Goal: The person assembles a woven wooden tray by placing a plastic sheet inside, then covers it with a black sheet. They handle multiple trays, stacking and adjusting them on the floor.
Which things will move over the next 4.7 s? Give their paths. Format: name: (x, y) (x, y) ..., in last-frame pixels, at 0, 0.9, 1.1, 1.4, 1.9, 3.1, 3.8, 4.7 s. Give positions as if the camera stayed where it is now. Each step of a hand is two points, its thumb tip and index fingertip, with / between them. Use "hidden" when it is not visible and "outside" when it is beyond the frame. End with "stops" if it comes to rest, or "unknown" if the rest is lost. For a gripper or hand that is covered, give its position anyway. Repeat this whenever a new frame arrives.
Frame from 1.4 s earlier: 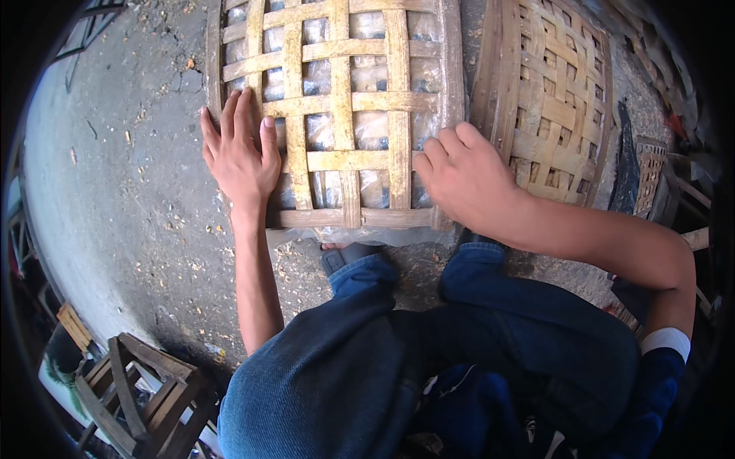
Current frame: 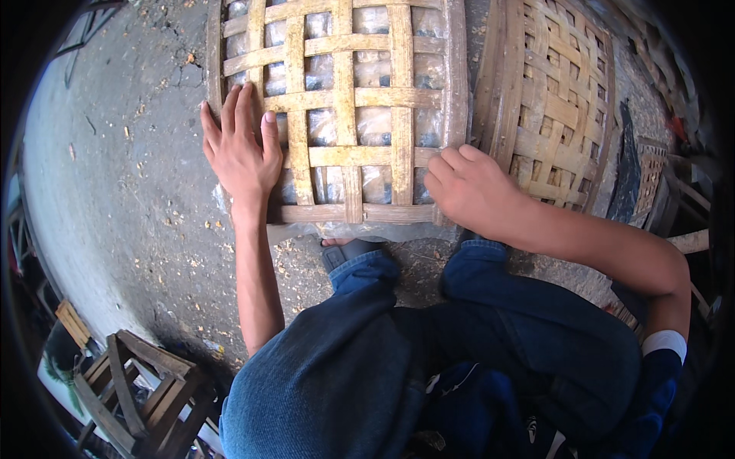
right hand: (447, 189)/(445, 185) (444, 183)/(443, 180) (470, 58)/(461, 54) outside outside outside outside outside

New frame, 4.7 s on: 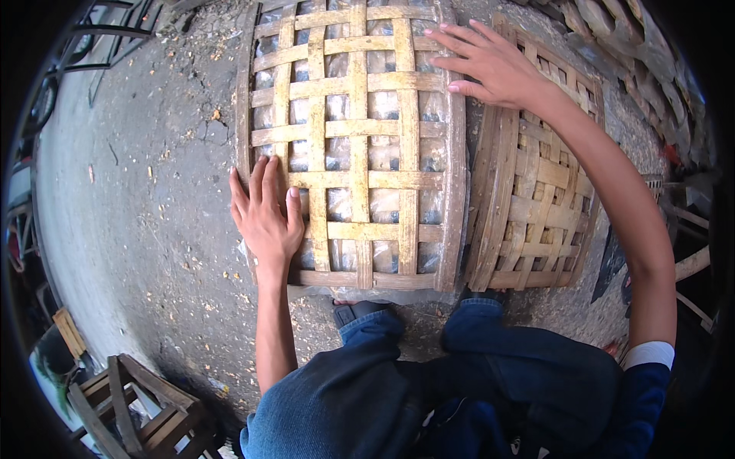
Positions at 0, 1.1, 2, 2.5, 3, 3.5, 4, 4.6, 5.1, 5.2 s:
left hand: (290, 188)/(272, 157) (295, 188)/(274, 157) (301, 191)/(275, 160) (303, 192)/(274, 163) (300, 191)/(274, 160) (296, 185)/(273, 156) (289, 188)/(269, 160) (278, 184)/(257, 158) stops
right hand: (459, 72)/(435, 42) (490, 14)/outside (352, 2)/outside outside outside outside (416, 206)/(382, 167) (435, 171)/(420, 126) (579, 122)/(587, 109) (597, 150)/(606, 140)

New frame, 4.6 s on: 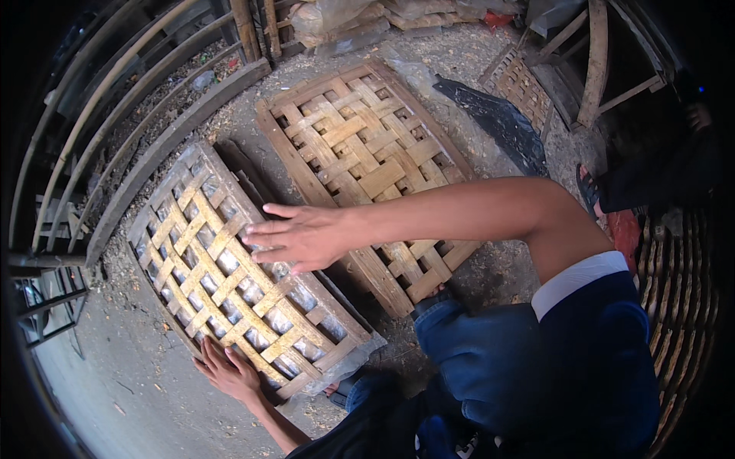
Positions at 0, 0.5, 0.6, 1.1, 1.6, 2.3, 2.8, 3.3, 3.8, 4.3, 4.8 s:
black sheet: (501, 122) (501, 122) (501, 122) (501, 122) (494, 108) (336, 192) (341, 204) (332, 202) (169, 251) (197, 273) (229, 268)
left hand: (225, 348)/(204, 339) (221, 347)/(202, 339) (221, 348)/(201, 339) (222, 350)/(202, 341) (224, 350)/(203, 341) (248, 321)/(232, 307) (259, 273)/(249, 253) (245, 263)/(246, 251) (97, 329)/(88, 311) (101, 277)/(101, 268) (193, 303)/(181, 293)
right hand: (290, 271)/(256, 254) (379, 108)/(378, 91) (417, 108)/(418, 91) (473, 137)/(475, 127) (461, 90)/(465, 74) (342, 277)/(321, 257) (331, 152)/(329, 136) (346, 137)/(349, 132) (263, 72)/(260, 85) (252, 217)/(256, 215) (265, 222)/(267, 218)

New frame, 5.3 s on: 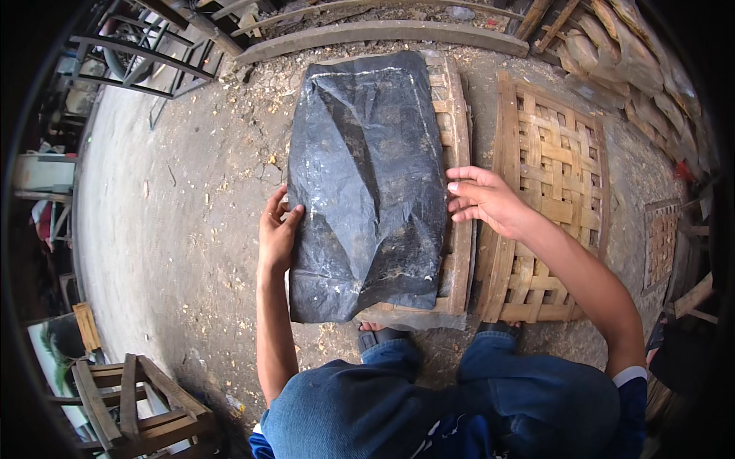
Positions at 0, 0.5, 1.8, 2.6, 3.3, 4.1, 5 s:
black sheet: (365, 184) (369, 178) (377, 191) (380, 183) stops
left hand: (303, 206)/(291, 184) (307, 205)/(295, 180) (305, 205)/(289, 185) (300, 213)/(283, 187) (246, 184)/(234, 166) (380, 194)/(371, 162) (382, 194)/(372, 162)
right hand: (450, 188)/(447, 179) (443, 248)/(446, 247) (456, 244)/(455, 241) (446, 265)/(431, 231) (448, 264)/(431, 232) (423, 236)/(391, 204) (454, 54)/(458, 28)

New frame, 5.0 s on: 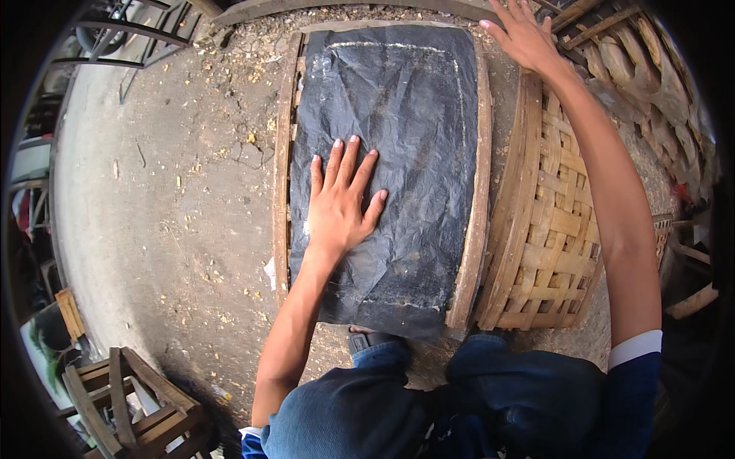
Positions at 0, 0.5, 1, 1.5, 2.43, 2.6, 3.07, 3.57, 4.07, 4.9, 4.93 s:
left hand: (380, 191)/(370, 152) (380, 191)/(369, 155) (378, 191)/(365, 155) (381, 191)/(369, 155) (379, 192)/(368, 158) (380, 193)/(368, 159) (381, 192)/(368, 159) (380, 194)/(367, 159) (377, 185)/(369, 154) (336, 194)/(345, 177) (332, 200)/(342, 183)
right hand: (476, 34)/(483, 6) (407, 109)/(391, 75) (372, 174)/(337, 142) (402, 80)/(388, 45) (335, 154)/(308, 134) (366, 55)/(372, 26) (325, 151)/(301, 126) (357, 130)/(337, 96) (455, 123)/(442, 73) (448, 269)/(425, 230) (446, 277)/(421, 242)

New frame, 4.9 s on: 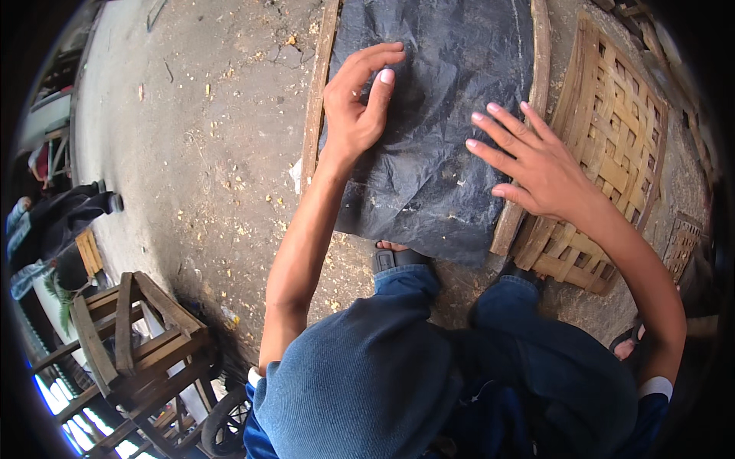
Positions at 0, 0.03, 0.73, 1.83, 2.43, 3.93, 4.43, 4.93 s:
left hand: (388, 71)/(399, 58) (384, 74)/(395, 62) (325, 113)/(294, 74) (317, 108)/(303, 85) (379, 231)/(371, 205) (384, 234)/(369, 205) (413, 251)/(402, 215) (391, 242)/(396, 218)
right hand: (498, 182)/(479, 133) (495, 193)/(473, 147) (505, 169)/(490, 121) (517, 130)/(506, 81) (522, 2)/outside outside (449, 114)/(421, 77) outside

